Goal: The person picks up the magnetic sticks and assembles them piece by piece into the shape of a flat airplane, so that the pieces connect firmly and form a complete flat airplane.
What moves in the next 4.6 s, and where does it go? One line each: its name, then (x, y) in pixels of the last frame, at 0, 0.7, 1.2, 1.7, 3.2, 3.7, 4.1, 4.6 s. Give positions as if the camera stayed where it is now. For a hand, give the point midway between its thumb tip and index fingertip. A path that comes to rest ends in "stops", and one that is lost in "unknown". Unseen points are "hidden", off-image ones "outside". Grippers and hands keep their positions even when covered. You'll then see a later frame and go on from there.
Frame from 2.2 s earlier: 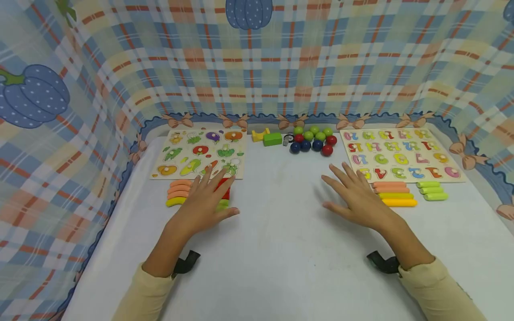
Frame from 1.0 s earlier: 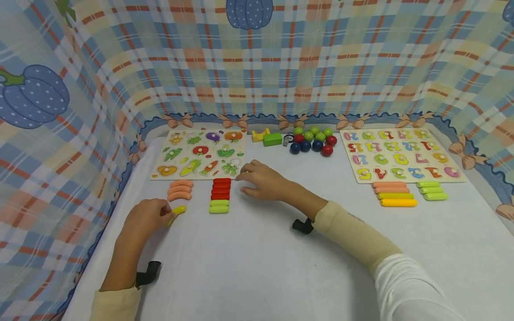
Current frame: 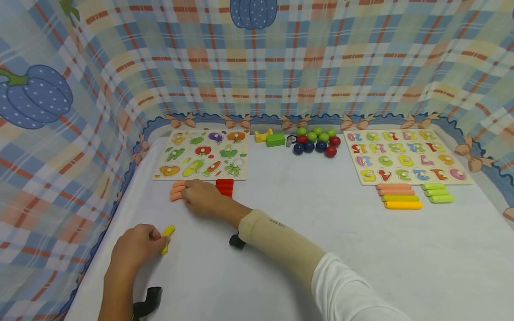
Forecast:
yellow curved magnetic stick: (166, 238) (184, 267) (240, 246) (255, 205) (257, 205) stops
pink curved magnetic stick: (177, 196) (194, 244) (255, 227) (273, 186) (261, 191) (269, 181) (274, 179) (266, 190)
left hand: (168, 243) (185, 267) (239, 248) (256, 206) (262, 214) (261, 214) (262, 215) (260, 211)
right hand: (187, 201) (201, 238) (259, 226) (275, 187) (263, 191) (268, 179) (273, 180) (266, 190)

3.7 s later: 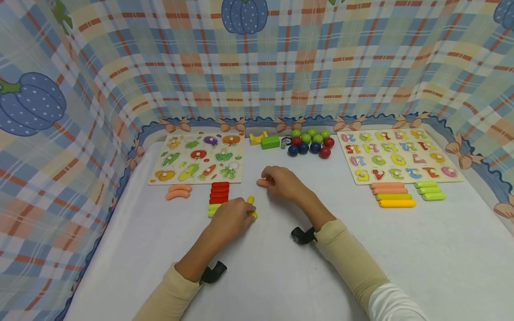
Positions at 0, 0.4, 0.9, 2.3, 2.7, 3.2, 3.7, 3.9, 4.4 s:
pink curved magnetic stick: (264, 183) (269, 181) (262, 191) (250, 189) stops
short lime green magnetic stick: (211, 214) (211, 214) (211, 214) (211, 214) (211, 214) (211, 214) (211, 214) (211, 217) (243, 233)
left hand: (257, 215) (258, 217) (256, 213) (254, 213) (256, 212) (260, 225) (252, 261) (251, 263) (248, 269)
right hand: (263, 181) (268, 181) (261, 192) (268, 183) (266, 185) (247, 180) (222, 212) (223, 217) (254, 230)

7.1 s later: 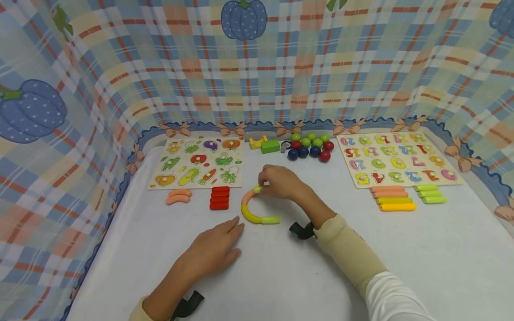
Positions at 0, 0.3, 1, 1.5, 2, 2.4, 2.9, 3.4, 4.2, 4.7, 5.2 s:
dark blue magnetic ball: (292, 154) (292, 154) (292, 154) (292, 154) (292, 157) (296, 159) (285, 181) (281, 185) stops
dark blue magnetic ball: (303, 152) (303, 152) (303, 152) (303, 152) (303, 152) (303, 152) (303, 152) (303, 152) (300, 156) (302, 199) (287, 214)
left hand: (246, 239) (254, 222) (266, 205) stops
right hand: (261, 191) (272, 189) (268, 190) (299, 156) (289, 161) (294, 159) (281, 187) (276, 191) (298, 158) (297, 203) (281, 220)

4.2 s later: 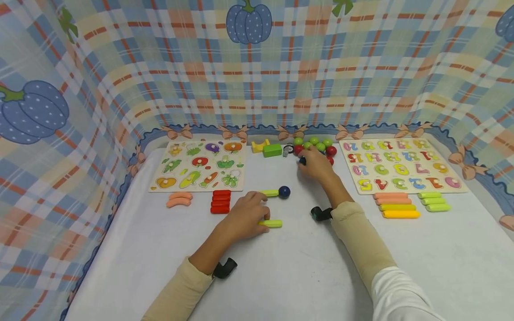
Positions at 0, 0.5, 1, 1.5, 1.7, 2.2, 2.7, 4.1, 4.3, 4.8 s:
dark blue magnetic ball: (303, 160) (304, 204) (289, 219) (290, 221) (289, 223) stops
left hand: (271, 225) (271, 226) (272, 227) (270, 226) (270, 225) (270, 226) (270, 227) (266, 226) (273, 234) (274, 246)
right hand: (300, 162) (299, 207) (282, 225) (284, 226) (288, 225) (293, 226) (289, 222) (299, 205) (292, 195) (236, 186)

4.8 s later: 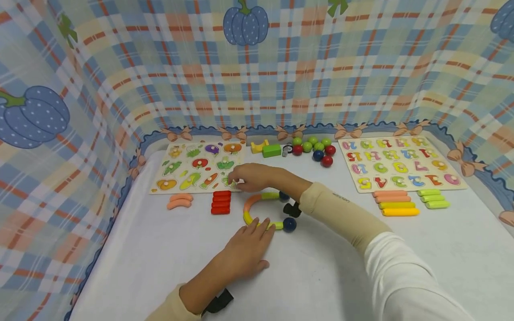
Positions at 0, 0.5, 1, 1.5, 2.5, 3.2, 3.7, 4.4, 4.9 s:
short red magnetic stick: (222, 193) (222, 194) (225, 194) (241, 194) (288, 181) (286, 185) (283, 182) stops
left hand: (274, 245) (273, 242) (269, 228) (265, 229) (267, 230) (267, 229) (266, 228) (261, 243) (262, 252)
right hand: (236, 187) (228, 195) (229, 195) (242, 198) (285, 178) (285, 181) (281, 186) (266, 179) (225, 199)

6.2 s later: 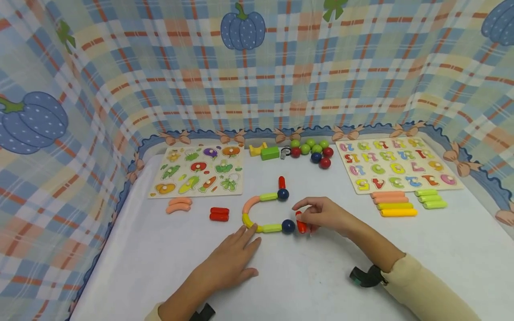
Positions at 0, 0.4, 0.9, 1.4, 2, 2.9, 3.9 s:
short red magnetic stick: (301, 222) (295, 245) (293, 245) (292, 245) (292, 245) (292, 245) (289, 250)
right hand: (297, 212) (289, 230) (287, 230) (289, 202) (283, 187) (284, 190) (302, 248)

